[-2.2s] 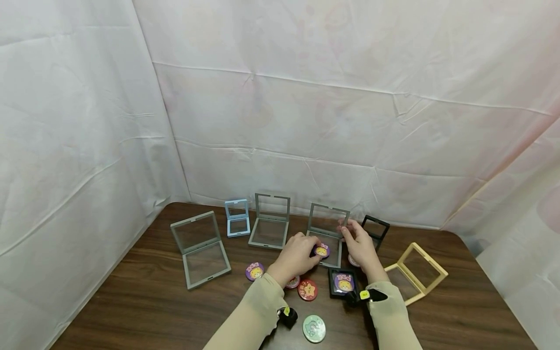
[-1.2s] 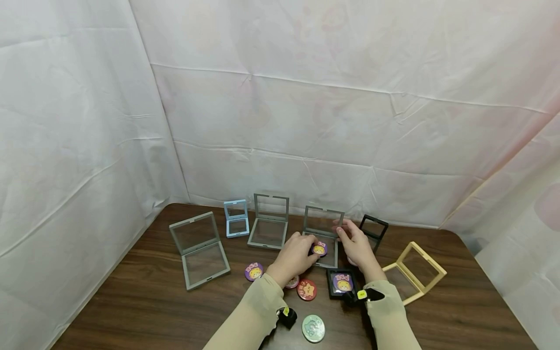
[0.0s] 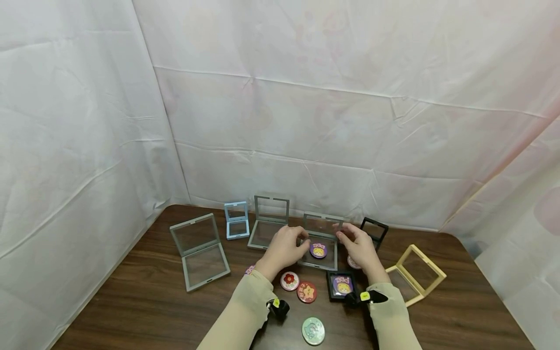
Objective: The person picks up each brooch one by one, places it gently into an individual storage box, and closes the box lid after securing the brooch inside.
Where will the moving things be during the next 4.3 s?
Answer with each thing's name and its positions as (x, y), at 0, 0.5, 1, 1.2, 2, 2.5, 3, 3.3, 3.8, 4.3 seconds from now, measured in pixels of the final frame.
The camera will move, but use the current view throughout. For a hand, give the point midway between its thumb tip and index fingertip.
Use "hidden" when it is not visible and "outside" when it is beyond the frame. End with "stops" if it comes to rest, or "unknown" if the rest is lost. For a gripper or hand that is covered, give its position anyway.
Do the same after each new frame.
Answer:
right hand: (336, 231) (337, 238) (335, 240) (335, 242) (334, 242) (334, 244) (333, 248) stops

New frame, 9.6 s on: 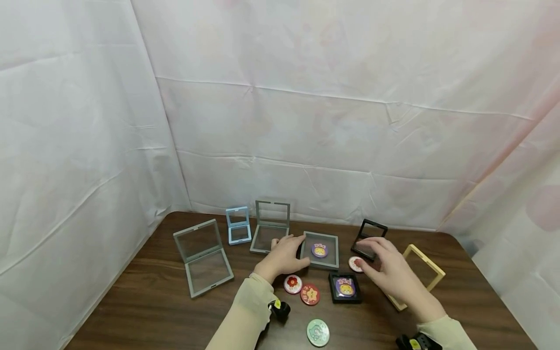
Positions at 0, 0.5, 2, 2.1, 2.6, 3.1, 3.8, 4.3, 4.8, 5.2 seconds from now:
yellow hinged storage box: (412, 278) (412, 278) (397, 275) (395, 275) stops
right hand: (359, 255) (419, 256) (412, 269) (410, 266) (406, 267) (404, 271) stops

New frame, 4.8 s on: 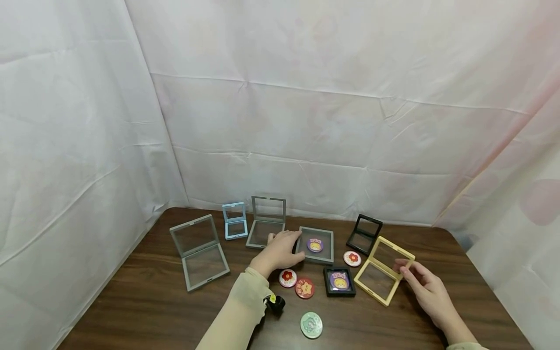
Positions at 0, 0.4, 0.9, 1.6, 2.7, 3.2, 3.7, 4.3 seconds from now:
left hand: (303, 244) (320, 242) (347, 250) (354, 257) (354, 264) (350, 263) (349, 261) (359, 267)

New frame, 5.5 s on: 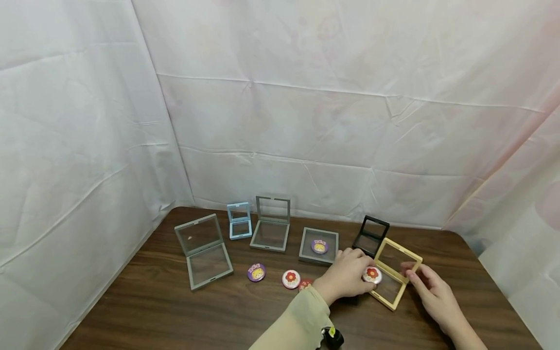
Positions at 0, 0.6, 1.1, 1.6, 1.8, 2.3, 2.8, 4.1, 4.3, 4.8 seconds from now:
white brooch with red flower: (372, 275) (378, 280) (381, 282) stops
left hand: (375, 278) (381, 286) (385, 290) stops

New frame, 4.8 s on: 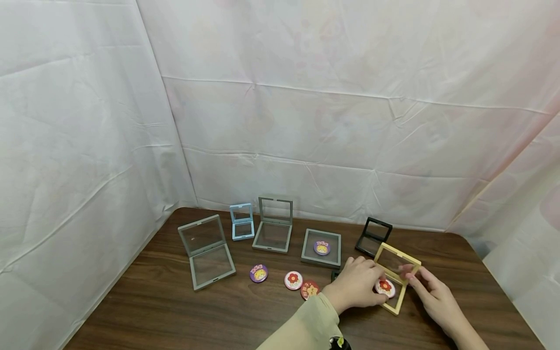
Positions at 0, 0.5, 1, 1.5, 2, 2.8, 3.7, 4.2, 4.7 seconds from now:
yellow hinged storage box: (390, 275) (391, 275) (390, 276) (390, 277) (389, 281) (387, 286) (386, 293) stops
left hand: (388, 293) (387, 292) (385, 290) (381, 283) (378, 275) (376, 272) (384, 282) stops
right hand: (406, 275) (406, 274) (405, 275) (406, 278) (403, 280) (400, 288) (398, 294) (396, 293) (398, 287)

